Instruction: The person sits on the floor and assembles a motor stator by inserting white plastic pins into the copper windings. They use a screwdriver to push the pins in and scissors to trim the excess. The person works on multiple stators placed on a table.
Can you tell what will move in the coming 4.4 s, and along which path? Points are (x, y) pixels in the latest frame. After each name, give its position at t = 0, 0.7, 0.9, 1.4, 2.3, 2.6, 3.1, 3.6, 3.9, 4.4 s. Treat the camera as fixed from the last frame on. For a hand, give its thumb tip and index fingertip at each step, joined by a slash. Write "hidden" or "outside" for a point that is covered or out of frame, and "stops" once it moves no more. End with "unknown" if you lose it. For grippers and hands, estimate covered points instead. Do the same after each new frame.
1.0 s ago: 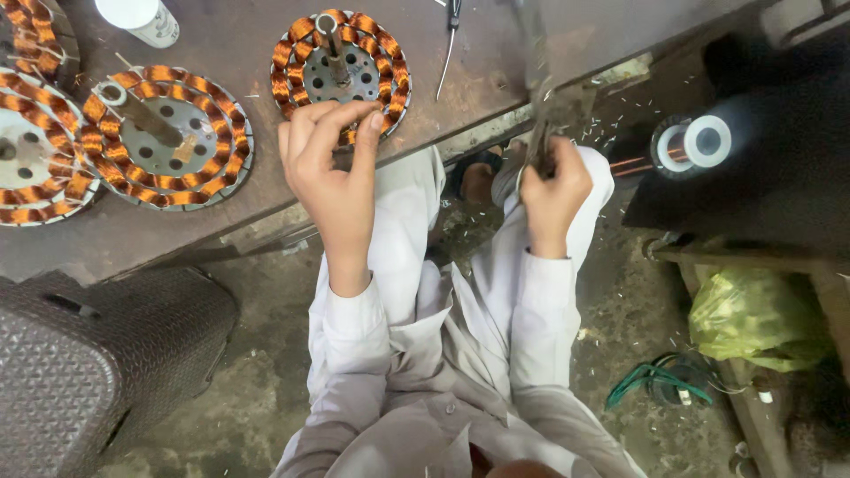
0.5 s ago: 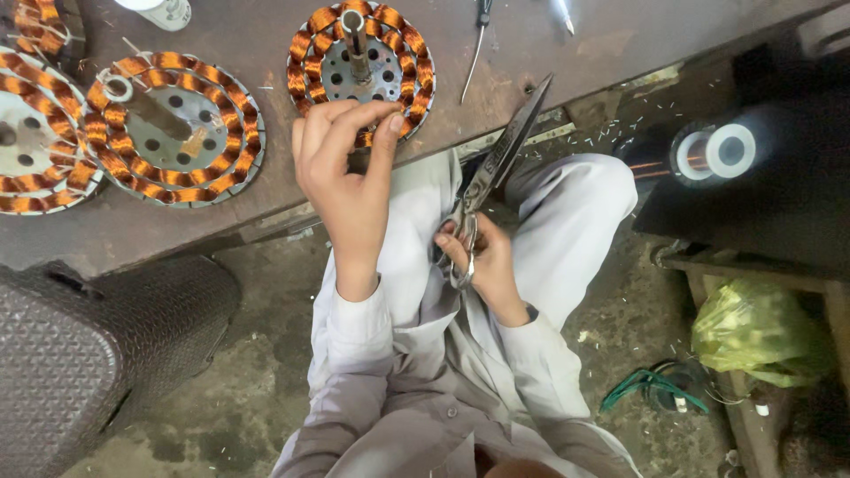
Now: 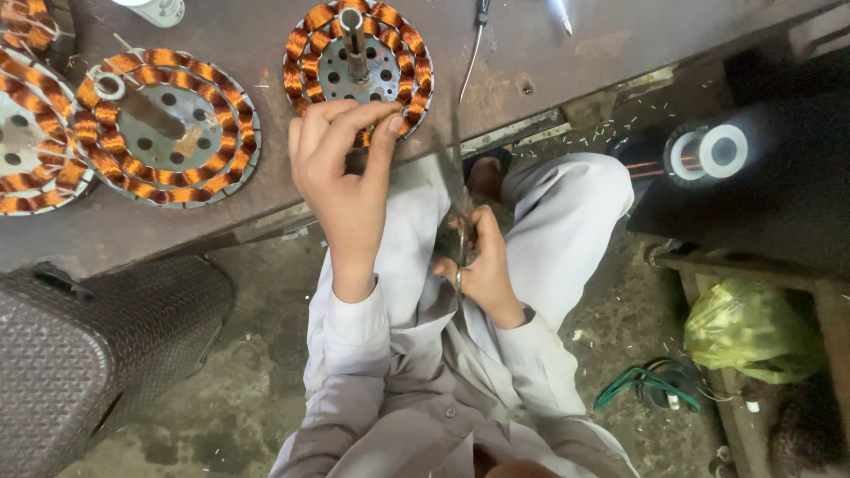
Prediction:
large metal scissors: (458, 193) (456, 189) (461, 191) (485, 180) (589, 6) outside stops
left hand: (398, 120)/(386, 108) (382, 128)/(373, 114) (388, 123)/(377, 111) (394, 115)/(383, 108) (333, 154)/(322, 137) (315, 161)/(301, 147) (341, 211)/(337, 192) (365, 226)/(363, 210) (382, 226)/(379, 208) (381, 172)/(371, 134)
right hand: (425, 268)/(460, 229) (433, 237)/(481, 227) (449, 237)/(485, 227) (458, 227)/(487, 237) (582, 45)/(587, 58) (546, 60)/(554, 66) (351, 178)/(352, 172) (358, 195)/(355, 191) (375, 198)/(372, 195) (418, 167)/(418, 170)

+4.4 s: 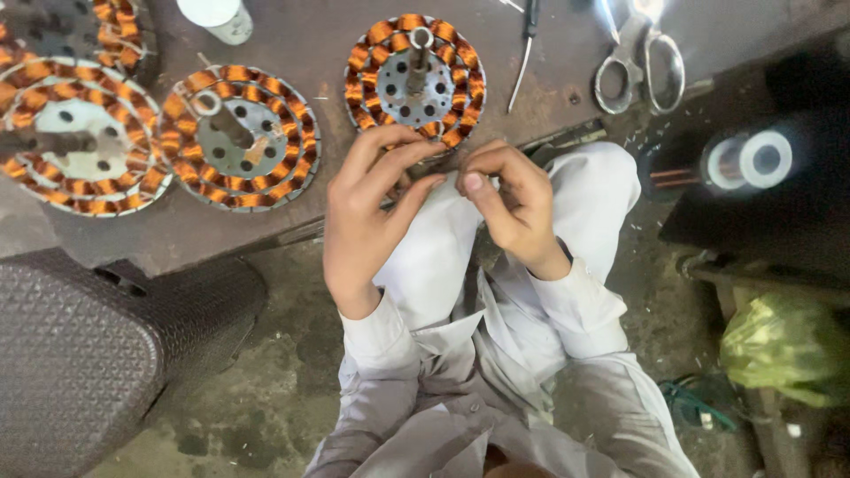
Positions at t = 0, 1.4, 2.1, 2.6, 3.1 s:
left hand: (438, 182)/(432, 146) (423, 145)/(420, 120) (416, 138)/(419, 114) (415, 141)/(417, 122) (425, 149)/(420, 128)
right hand: (471, 177)/(471, 180) (456, 128)/(461, 129) (429, 133)/(436, 132) (436, 120)/(444, 122) (442, 121)/(452, 123)

